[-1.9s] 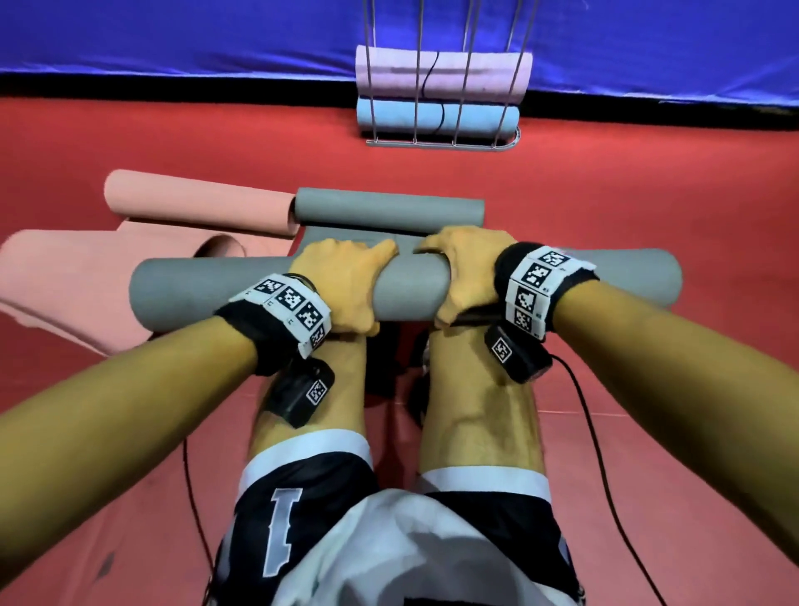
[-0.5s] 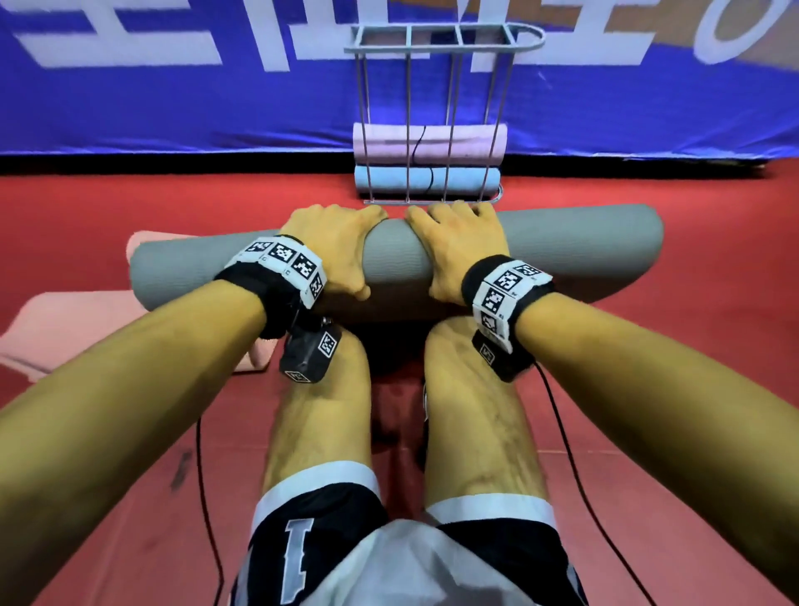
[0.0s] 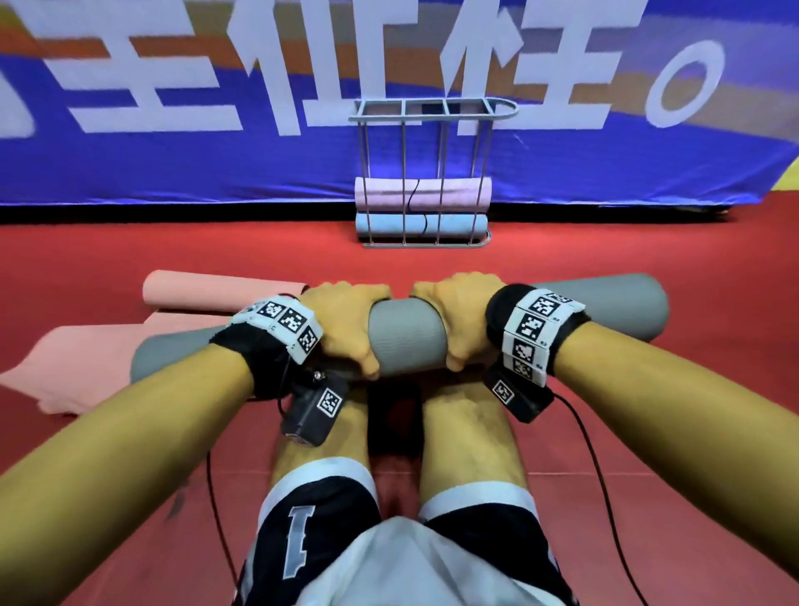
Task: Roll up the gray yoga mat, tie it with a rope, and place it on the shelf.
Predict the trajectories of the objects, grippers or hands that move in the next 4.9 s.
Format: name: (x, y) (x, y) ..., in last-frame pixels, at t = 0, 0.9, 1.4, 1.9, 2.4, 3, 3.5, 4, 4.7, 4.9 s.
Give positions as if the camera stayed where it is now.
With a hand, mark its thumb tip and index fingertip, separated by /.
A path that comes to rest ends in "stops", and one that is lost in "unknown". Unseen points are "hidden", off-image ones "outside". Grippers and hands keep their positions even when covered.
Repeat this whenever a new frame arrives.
gray yoga mat: (406, 335) (405, 359) (408, 346) (402, 326) (402, 316) (400, 320) (399, 327) (399, 263) (404, 367) (403, 356)
left hand: (381, 380)/(390, 315) (394, 397)/(402, 346) (399, 392)/(393, 323) (401, 360)/(391, 321) (415, 337)/(398, 316) (413, 340)/(399, 310) (388, 366)/(387, 305) (383, 306)/(378, 248) (388, 416)/(399, 330) (388, 404)/(395, 337)
right hand: (453, 369)/(425, 313) (435, 403)/(405, 335) (423, 376)/(418, 347) (408, 370)/(414, 310) (414, 349)/(415, 305) (413, 353)/(414, 310) (409, 360)/(415, 314) (430, 303)/(423, 236) (434, 397)/(426, 352) (425, 379)/(415, 329)

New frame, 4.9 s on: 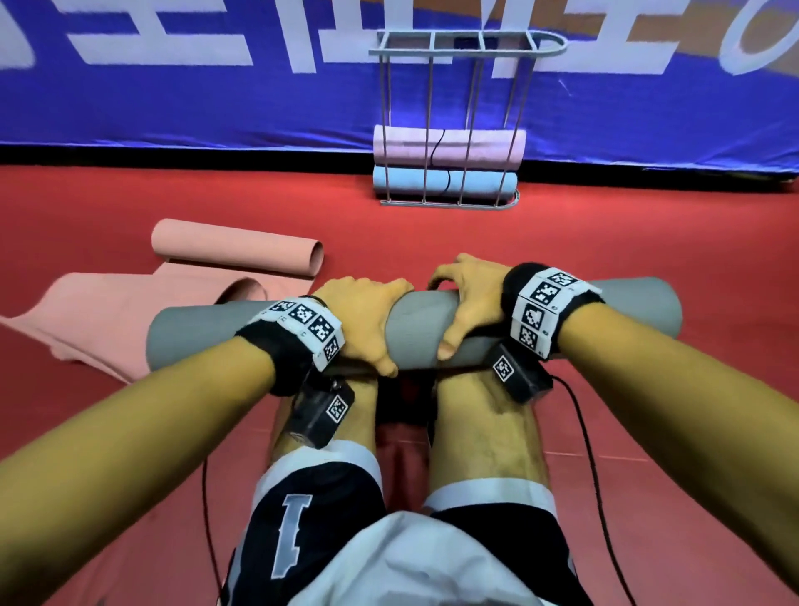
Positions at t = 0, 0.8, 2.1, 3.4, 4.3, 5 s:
gray yoga mat: (416, 329) (415, 302) (412, 276) (417, 326) (416, 300) (415, 286)
left hand: (396, 382)/(408, 306) (396, 347)/(405, 271) (389, 316)/(406, 243) (417, 369)/(408, 298) (424, 340)/(402, 272) (435, 305)/(406, 271)
right hand: (440, 358)/(431, 298) (431, 337)/(426, 282) (459, 322)/(443, 246) (473, 358)/(442, 312) (447, 340)/(417, 286) (446, 330)/(425, 259)

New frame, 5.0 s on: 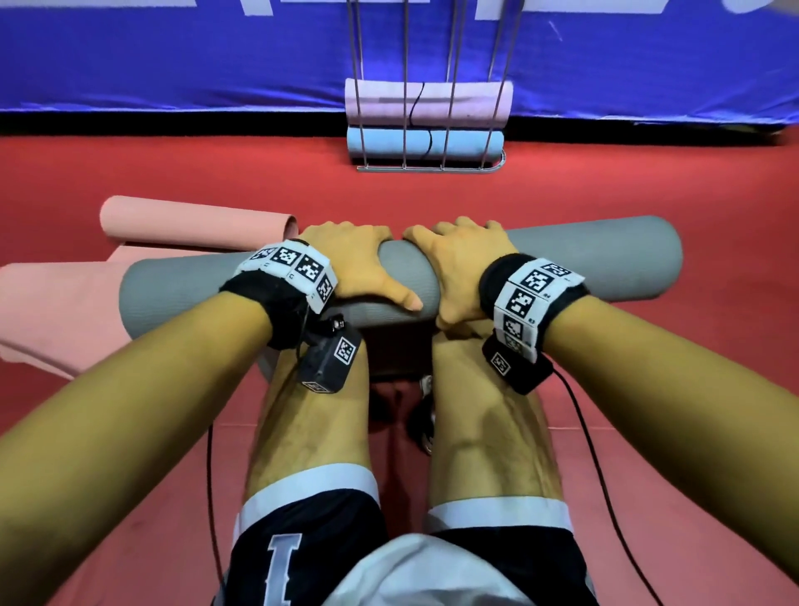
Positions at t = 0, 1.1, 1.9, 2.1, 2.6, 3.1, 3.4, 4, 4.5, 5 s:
gray yoga mat: (404, 279) (410, 279) (403, 336) (401, 324) (406, 302) (403, 291) (403, 283) (406, 275) (393, 266) (416, 233)
left hand: (430, 304)/(393, 260) (392, 344)/(394, 231) (414, 383)/(402, 317) (398, 389)/(388, 289) (407, 345)/(397, 278) (403, 346)/(392, 257) (399, 340)/(387, 238) (402, 322)/(397, 243) (375, 319)/(386, 217) (397, 309)/(417, 174)
right hand: (442, 328)/(414, 245) (463, 335)/(426, 255) (428, 396)/(413, 305) (418, 375)/(412, 321) (417, 346)/(407, 252) (428, 344)/(412, 264) (434, 323)/(408, 268) (434, 331)/(413, 231) (425, 314)/(406, 219) (462, 301)/(431, 175)

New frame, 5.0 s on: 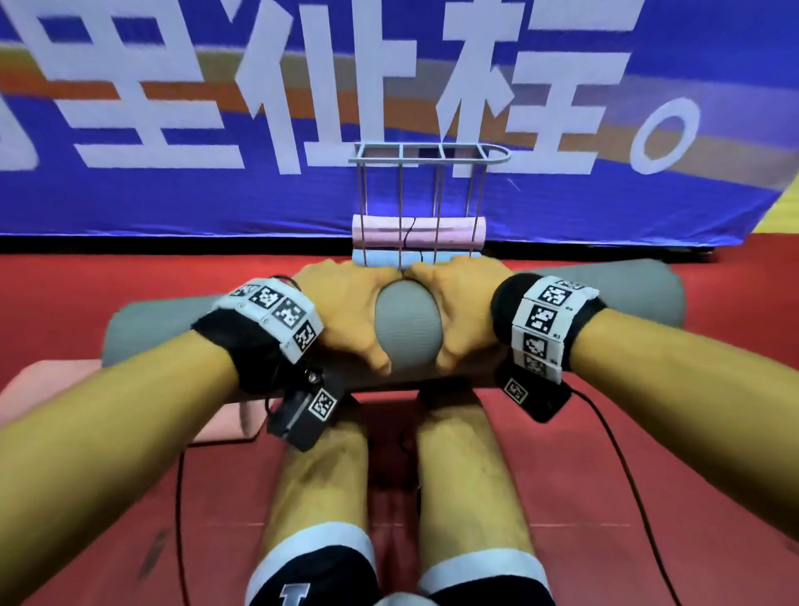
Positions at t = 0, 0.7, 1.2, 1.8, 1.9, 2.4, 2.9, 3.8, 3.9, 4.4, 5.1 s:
gray yoga mat: (406, 325) (406, 401) (409, 387) (413, 374) (415, 369) (409, 364) (405, 370) (424, 421) (423, 416) (416, 400) (411, 385)
left hand: (393, 374)/(406, 288) (406, 449)/(394, 382) (409, 411)/(399, 360) (406, 419)/(392, 340) (409, 414)/(392, 340) (407, 408)/(397, 328) (384, 412)/(391, 333) (416, 464)/(414, 390) (413, 476)/(411, 382) (406, 431)/(403, 379) (420, 431)/(397, 354)
right hand: (437, 370)/(415, 289) (431, 438)/(419, 388) (432, 435)/(420, 356) (422, 407)/(408, 346) (427, 414)/(406, 334) (437, 405)/(415, 335) (428, 416)/(407, 327) (483, 457)/(437, 402) (481, 452)/(433, 398) (455, 416)/(432, 354) (436, 407)/(419, 358)

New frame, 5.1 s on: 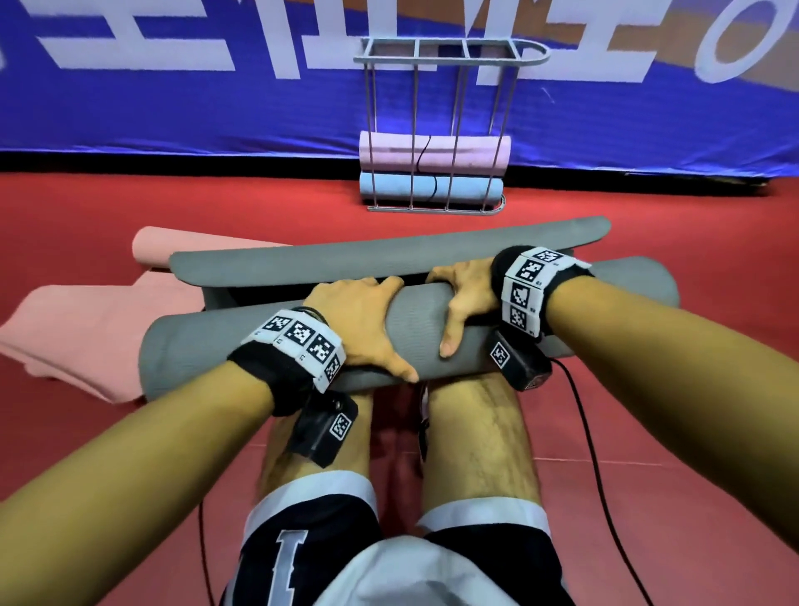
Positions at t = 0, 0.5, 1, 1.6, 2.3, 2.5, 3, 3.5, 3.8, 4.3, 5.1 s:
gray yoga mat: (416, 329) (435, 327) (437, 324) (441, 327) (435, 331) (437, 329) (445, 321) (446, 298) (442, 301) (439, 293) (428, 285)
left hand: (423, 381)/(401, 293) (432, 376)/(418, 292) (439, 375)/(420, 286) (433, 385)/(421, 286) (428, 390)/(417, 286) (431, 390)/(418, 285) (433, 377)/(423, 294) (429, 343)/(416, 324) (431, 322)/(386, 331) (450, 322)/(433, 261) (433, 321)/(441, 236)
right hand: (443, 354)/(426, 297) (446, 277)/(452, 242) (477, 265)/(460, 222) (499, 266)/(483, 224) (479, 279)/(461, 235) (489, 269)/(475, 235) (537, 224)/(519, 208) (535, 277)/(522, 249) (518, 302)/(518, 283) (482, 300)/(495, 283) (472, 337)/(492, 318)

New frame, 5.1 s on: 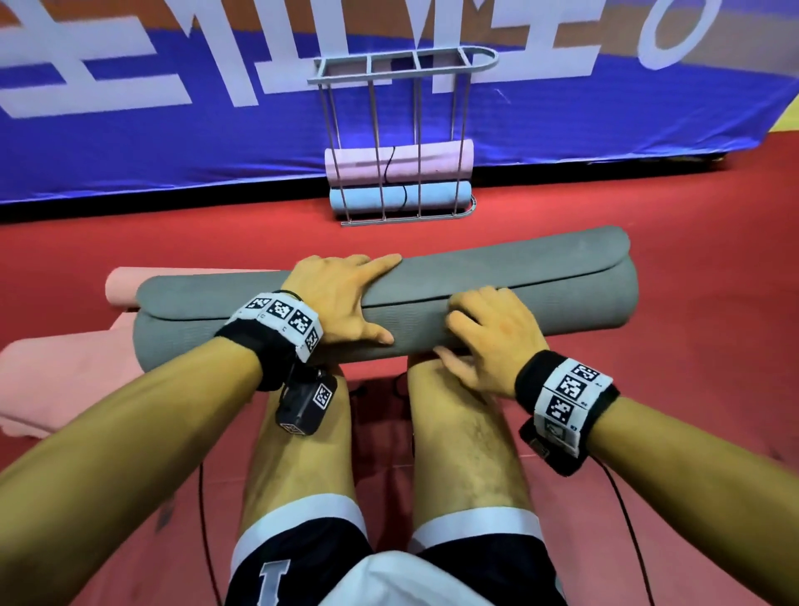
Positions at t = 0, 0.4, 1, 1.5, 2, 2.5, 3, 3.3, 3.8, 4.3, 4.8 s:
gray yoga mat: (390, 305) (374, 211) (417, 195) (365, 307) (364, 343) (364, 342) (368, 340) (352, 345) (386, 351) (406, 355) (418, 355)
left hand: (398, 339)/(398, 254) (394, 239)/(380, 153) (391, 288)/(360, 212) (366, 376)/(332, 311) (372, 401)/(351, 350) (330, 353)/(332, 323) (381, 379)/(330, 321) (372, 354)/(315, 307) (337, 274)/(357, 277) (385, 279)/(380, 259) (425, 332)/(391, 284)
right hand: (438, 351)/(455, 330) (434, 215)/(451, 252) (382, 250)/(429, 222) (360, 352)/(392, 285) (342, 321)/(374, 294) (337, 301)/(368, 282) (344, 295)/(367, 279) (349, 276)/(362, 254) (404, 270)/(405, 273) (404, 285)/(417, 256) (434, 283)/(446, 265)

